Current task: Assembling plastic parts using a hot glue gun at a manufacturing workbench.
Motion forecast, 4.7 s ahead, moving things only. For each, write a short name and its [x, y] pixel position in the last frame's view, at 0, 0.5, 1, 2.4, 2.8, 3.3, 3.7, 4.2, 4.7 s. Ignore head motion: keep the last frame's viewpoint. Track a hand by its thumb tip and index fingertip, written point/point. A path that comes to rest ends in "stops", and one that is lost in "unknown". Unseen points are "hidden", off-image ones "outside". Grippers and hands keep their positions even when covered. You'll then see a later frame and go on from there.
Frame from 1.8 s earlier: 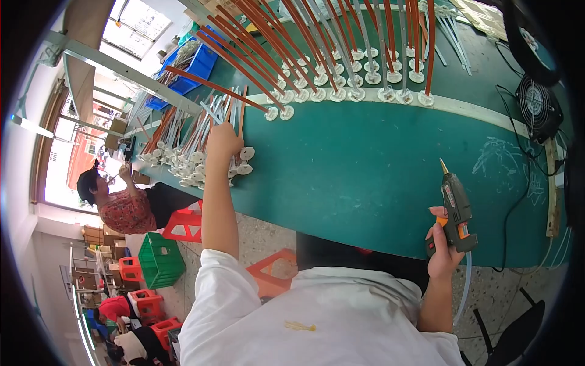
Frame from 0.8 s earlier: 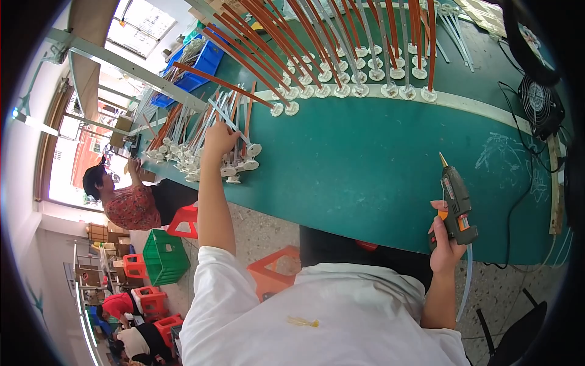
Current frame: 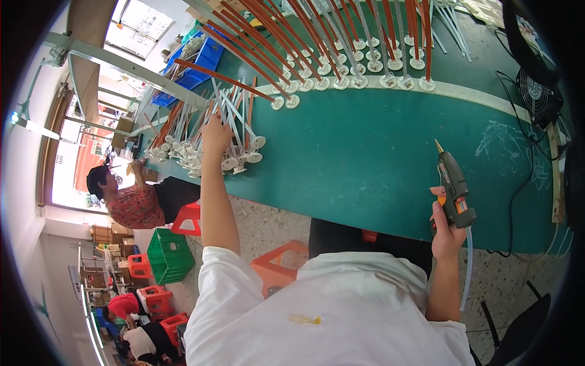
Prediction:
dark green hot glue gun: [453, 187] [454, 188] [457, 186] [346, 251] [343, 248] stops
LED strip with round white base: [220, 114] [214, 133] [203, 168] [248, 218] [244, 212] stops
left hand: [228, 124]/[222, 120] [227, 139]/[224, 138] [229, 167]/[225, 166] [309, 205]/[309, 199] stops
right hand: [439, 204]/[439, 190] [439, 205]/[440, 189] [443, 206]/[442, 189] [346, 264]/[349, 246] [342, 259]/[347, 246] [344, 261]/[349, 248] [347, 263]/[351, 254] [347, 262]/[351, 251] [342, 262]/[349, 254]

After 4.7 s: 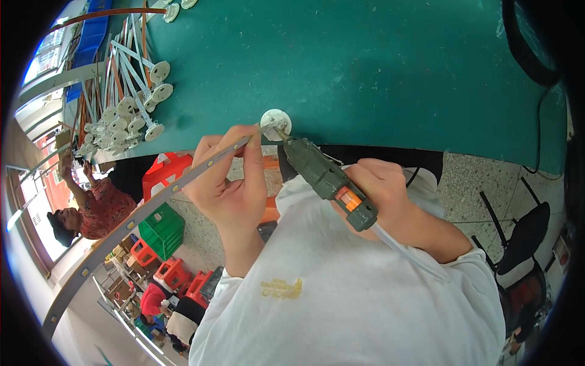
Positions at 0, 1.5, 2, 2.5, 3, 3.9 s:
LED strip with round white base: [158, 199] [138, 202] [164, 179] [148, 200] [150, 201] [144, 196]
left hand: [254, 133]/[251, 125] [250, 142]/[246, 126] [249, 135]/[244, 128] [248, 136]/[235, 130] stops
right hand: [333, 199]/[341, 187] [333, 197]/[332, 177] [337, 201]/[337, 182] [333, 202]/[343, 188] stops

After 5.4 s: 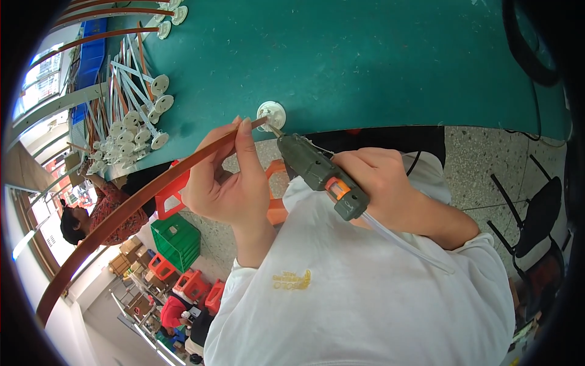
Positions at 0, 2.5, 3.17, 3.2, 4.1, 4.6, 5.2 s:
dark green hot glue gun: [320, 173] [452, 52] [450, 53] [450, 54] [317, 167] [320, 158] [318, 158]
LED strip with round white base: hidden hidden [113, 94] [113, 95] [150, 182] [140, 177] [141, 181]
right hand: [332, 191]/[340, 174] [437, 80]/[428, 58] [434, 79]/[424, 57] [435, 79]/[425, 57] [328, 188]/[323, 160] [331, 176]/[321, 152] [330, 176]/[324, 154]

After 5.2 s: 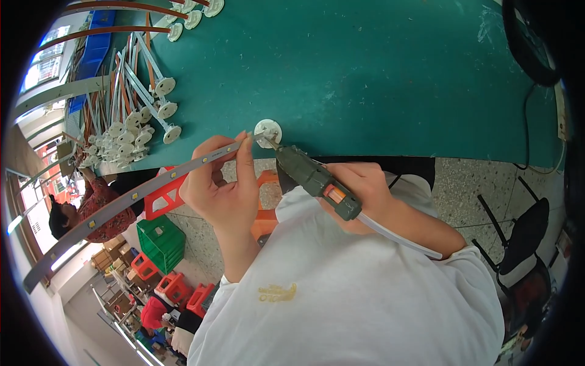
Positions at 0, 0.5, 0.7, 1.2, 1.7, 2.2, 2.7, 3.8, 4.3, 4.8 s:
LED strip with round white base: [144, 190] [146, 193] [152, 193] [140, 191] [139, 190] [140, 191] [134, 182] [144, 184] stops
left hand: [246, 138]/[232, 140] [246, 140]/[234, 141] [247, 142]/[236, 138] [238, 139]/[233, 130] [239, 140]/[233, 131] [239, 133]/[231, 128] [233, 131]/[228, 125] [252, 131]/[247, 132] stops
right hand: [325, 197]/[322, 176] [326, 196]/[335, 190] [326, 196]/[325, 179] [325, 194]/[325, 182] [322, 193]/[333, 190] [325, 195]/[332, 190] [322, 195]/[329, 190] [325, 196]/[343, 193] [323, 201]/[333, 192] [324, 203]/[333, 192]

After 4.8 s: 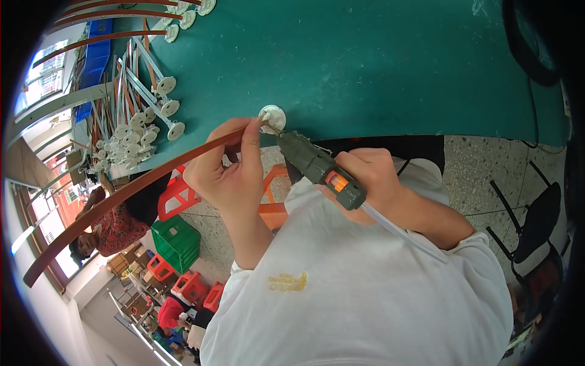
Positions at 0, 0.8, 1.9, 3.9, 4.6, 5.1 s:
dark green hot glue gun: [320, 167] [321, 166] [432, 104] [339, 159] [335, 152] [506, 60]
LED strip with round white base: [146, 179] hidden [164, 119] hidden [160, 179] [131, 11]
right hand: [330, 189]/[338, 177] [333, 187]/[339, 176] [415, 143]/[405, 119] [354, 175]/[360, 167] [344, 185]/[351, 177] [483, 70]/[479, 51]

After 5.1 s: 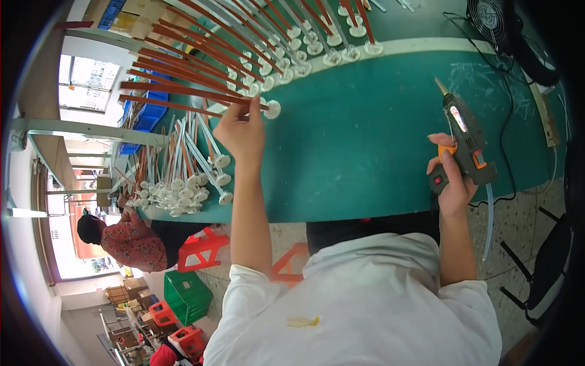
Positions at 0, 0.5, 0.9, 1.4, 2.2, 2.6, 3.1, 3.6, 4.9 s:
dark green hot glue gun: [466, 137] [454, 137] [459, 136] [453, 132] [346, 236] [336, 234] stops
LED strip with round white base: [203, 93] [212, 75] [227, 67] [227, 67] [227, 67] hidden hidden hidden hidden
LED strip with round white base: hidden hidden hidden [208, 158] [202, 202] [210, 196] [211, 191] [209, 191] hidden
left hand: [255, 97]/[253, 101] [265, 86]/[259, 90] [223, 118]/[218, 122] [206, 146]/[201, 149] [281, 199]/[276, 196] stops
right hand: [447, 153]/[444, 139] [438, 155]/[435, 144] [441, 154]/[438, 142] [438, 147]/[436, 133] [344, 248]/[341, 236] [338, 246]/[338, 238] [339, 246]/[344, 241] stops

